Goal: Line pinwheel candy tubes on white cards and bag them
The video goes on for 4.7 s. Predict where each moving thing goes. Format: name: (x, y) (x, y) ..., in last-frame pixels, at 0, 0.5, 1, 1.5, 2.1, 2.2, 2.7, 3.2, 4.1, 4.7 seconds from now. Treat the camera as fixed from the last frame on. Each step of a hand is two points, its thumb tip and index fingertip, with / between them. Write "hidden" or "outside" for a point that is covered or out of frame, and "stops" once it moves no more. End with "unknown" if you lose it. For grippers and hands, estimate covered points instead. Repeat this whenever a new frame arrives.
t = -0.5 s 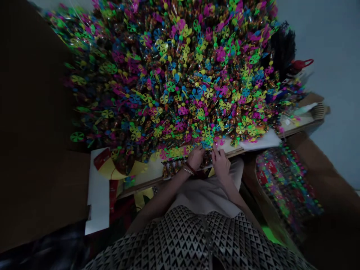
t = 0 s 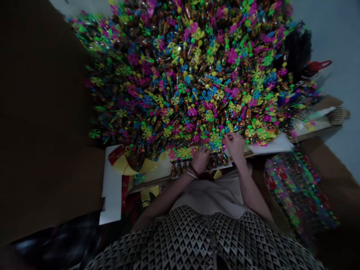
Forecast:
pinwheel candy tube: hidden hidden (226, 140) (228, 135) (222, 153) (220, 153) (222, 153) hidden hidden hidden
left hand: (212, 155)/(213, 153) (177, 169)/(179, 168) (196, 168)/(197, 164) (206, 156)/(206, 153) (218, 163)/(218, 149) (218, 162)/(216, 153) (225, 158)/(224, 161) (221, 160)/(221, 164) (204, 156)/(205, 158) (204, 156)/(205, 158)
right hand: (226, 135)/(227, 136) (223, 134)/(228, 130) (222, 140)/(224, 142) (226, 131)/(229, 130) (224, 148)/(220, 149) (219, 148)/(217, 150) (217, 142)/(210, 141) (215, 149)/(214, 140) (216, 140)/(211, 137) (217, 159)/(206, 155)

